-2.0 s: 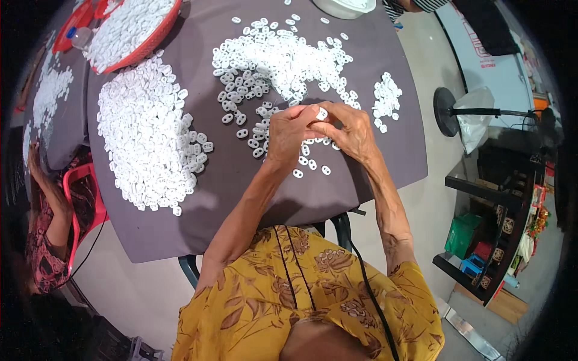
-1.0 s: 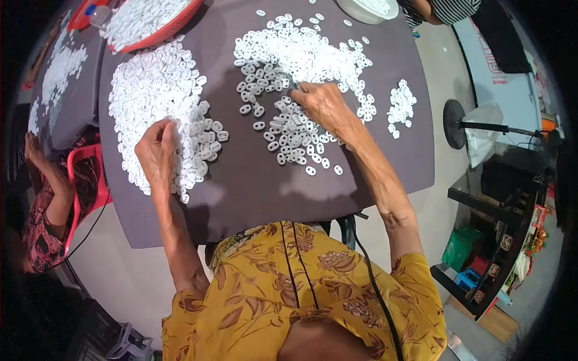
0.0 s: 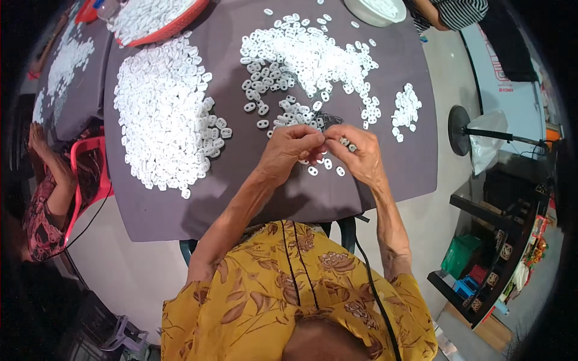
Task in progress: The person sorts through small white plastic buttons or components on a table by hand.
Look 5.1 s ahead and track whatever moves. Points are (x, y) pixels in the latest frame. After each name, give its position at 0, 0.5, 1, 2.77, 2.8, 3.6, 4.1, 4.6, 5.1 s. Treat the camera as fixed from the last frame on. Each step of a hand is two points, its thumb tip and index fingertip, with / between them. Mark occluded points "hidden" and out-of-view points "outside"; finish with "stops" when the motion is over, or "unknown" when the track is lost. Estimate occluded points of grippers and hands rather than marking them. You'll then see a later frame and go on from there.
white two-hole plastic insert: hidden hidden (347, 107) (358, 118) (358, 118) (356, 120) (351, 111) (350, 111) (342, 105)
small metal wire spring: (323, 137) (338, 130) (352, 107) (362, 116) (362, 116) (358, 120) (357, 108) (353, 107) (346, 102)
left hand: (322, 136)/(324, 144) (292, 100)/(286, 95) (343, 105)/(346, 101) (354, 115)/(357, 110) (354, 116)/(358, 111) (354, 117)/(357, 112) (348, 109)/(349, 103) (349, 109)/(349, 108) (337, 102)/(340, 102)
right hand: (331, 143)/(330, 137) (343, 130)/(340, 130) (363, 108)/(358, 108) (366, 115)/(366, 114) (367, 115)/(366, 115) (362, 114)/(360, 117) (362, 116)/(359, 114) (360, 110)/(359, 107) (353, 111)/(352, 109)

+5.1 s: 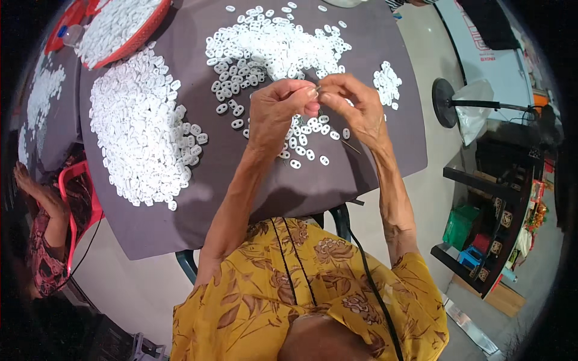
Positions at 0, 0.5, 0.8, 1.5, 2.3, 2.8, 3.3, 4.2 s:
white two-hole plastic insert: (313, 92) (294, 85) (302, 90) (317, 93) (316, 93) (316, 93) (316, 94) (321, 96)
white oval plastic shell: hidden hidden (327, 106) (333, 81) (332, 83) (331, 83) (330, 85) (326, 94)
small metal wire spring: (318, 88) (310, 86) (306, 84) hidden hidden hidden hidden hidden
left hand: (308, 90)/(311, 89) (290, 83)/(292, 81) (300, 85)/(303, 84) (322, 96)/(324, 92) (322, 95)/(324, 93) (320, 94)/(322, 92) (322, 95)/(323, 93) (320, 99)/(322, 95)
right hand: (327, 97)/(325, 95) (327, 121)/(328, 115) (331, 112)/(331, 104) (343, 85)/(339, 73) (338, 86)/(336, 76) (337, 88)/(335, 78) (337, 87)/(335, 78) (331, 101)/(329, 90)

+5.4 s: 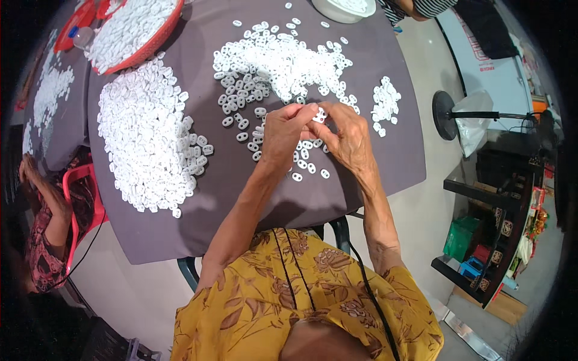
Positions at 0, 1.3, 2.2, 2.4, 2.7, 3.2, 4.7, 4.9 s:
white two-hole plastic insert: (318, 113) (320, 117) (321, 119) (318, 118) (212, 104) hidden hidden hidden
white oval plastic shell: (322, 115) (323, 119) (324, 120) (320, 118) (213, 105) hidden hidden hidden
left hand: (315, 108)/(319, 115) (317, 112)/(321, 119) (319, 112)/(323, 121) (312, 111)/(318, 116) (205, 102)/(208, 99) (163, 131)/(155, 125) (274, 118)/(271, 114) (234, 118)/(233, 115)
right hand: (315, 122)/(321, 105) (317, 125)/(324, 115) (317, 126)/(329, 121) (319, 126)/(325, 115) (336, 111)/(335, 106) (326, 122)/(329, 118) (322, 128)/(320, 126) (321, 130)/(320, 130)

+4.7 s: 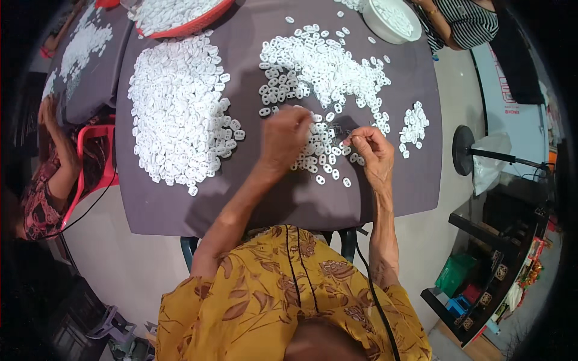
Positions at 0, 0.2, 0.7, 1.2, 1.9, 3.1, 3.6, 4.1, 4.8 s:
white two-hole plastic insert: hidden hidden hidden (342, 118) (355, 119) (362, 119) (344, 111) stops
small metal wire spring: (348, 138) (347, 139) (348, 141) (347, 131) (364, 123) (365, 122) (351, 114) stops
left hand: (311, 119)/(309, 114) (271, 110)/(270, 107) (279, 113)/(282, 109) (340, 120)/(343, 114) (355, 121)/(356, 120) (359, 121)/(363, 121) (343, 113)/(345, 112) (337, 113)/(338, 112) (338, 115)/(338, 112)
right hand: (354, 139)/(353, 136) (353, 140)/(352, 140) (353, 143)/(351, 143) (358, 136)/(355, 134) (371, 127)/(370, 124) (371, 125)/(371, 122) (380, 224)/(378, 225) (344, 251)/(339, 242) (325, 249)/(318, 234)

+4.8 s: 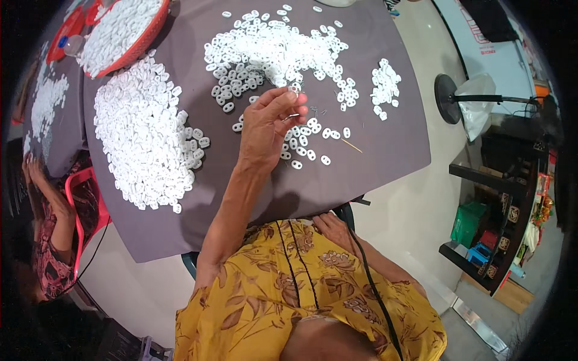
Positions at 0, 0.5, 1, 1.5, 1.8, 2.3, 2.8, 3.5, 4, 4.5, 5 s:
white two-hole plastic insert: (294, 90) (300, 91) (323, 97) (320, 98) (316, 100) (318, 92) (300, 76) (299, 86) (303, 83) stops
white oval plastic shell: hidden hidden hidden hidden hidden hidden hidden (340, 97) (322, 82) (325, 86) (327, 82)
small metal wire spring: (301, 91) (307, 93) (330, 99) (324, 100) (322, 103) (322, 91) (316, 88) (308, 84) hidden hidden hidden
left hand: (291, 95)/(292, 92) (298, 95)/(300, 92) (317, 98)/(322, 97) (315, 102)/(321, 100) (315, 99)/(319, 100) (317, 91)/(322, 95) (292, 78)/(297, 76) (301, 89)/(303, 86) (303, 85)/(309, 82) (306, 90)/(312, 86) (307, 87)/(313, 84)
right hand: (324, 231)/(313, 217) (376, 237)/(369, 235) (337, 108)/(335, 102) (328, 104)/(328, 104) (328, 106)/(328, 105) (328, 91)/(327, 91) (352, 108)/(353, 105) (344, 102)/(340, 95) (331, 89)/(328, 76) (336, 91)/(330, 78) (329, 89)/(325, 75)

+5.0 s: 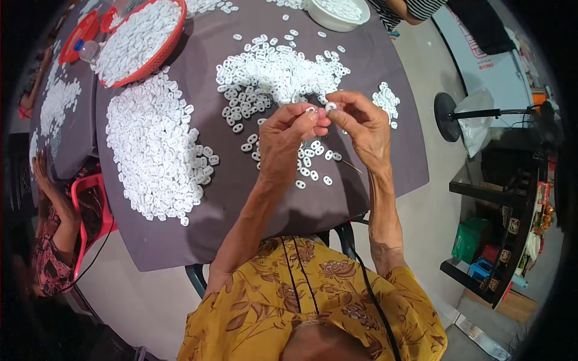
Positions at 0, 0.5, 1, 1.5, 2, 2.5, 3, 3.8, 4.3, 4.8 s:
white two-hole plastic insert: (311, 111) (311, 111) (313, 109) (311, 110) (313, 110) (316, 110) (317, 113) (317, 120) (319, 124) (319, 125)
white oval plastic shell: (331, 107) (328, 105) (327, 101) (324, 103) (323, 104) (320, 107) (320, 114) (320, 122) stops
left hand: (312, 112)/(318, 109) (312, 112)/(316, 110) (315, 111)/(318, 109) (313, 111)/(317, 109) (314, 112)/(319, 110) (314, 111)/(317, 109) (312, 110)/(319, 112) (313, 113)/(320, 119) (314, 116)/(319, 124) (316, 117)/(320, 125)
right hand: (332, 114)/(329, 100) (334, 109)/(328, 98) (334, 105)/(328, 95) (330, 107)/(326, 97) (330, 110)/(325, 100) (326, 112)/(322, 104) (318, 121)/(321, 103) (314, 129)/(320, 111) (314, 132)/(322, 122) (315, 131)/(325, 122)

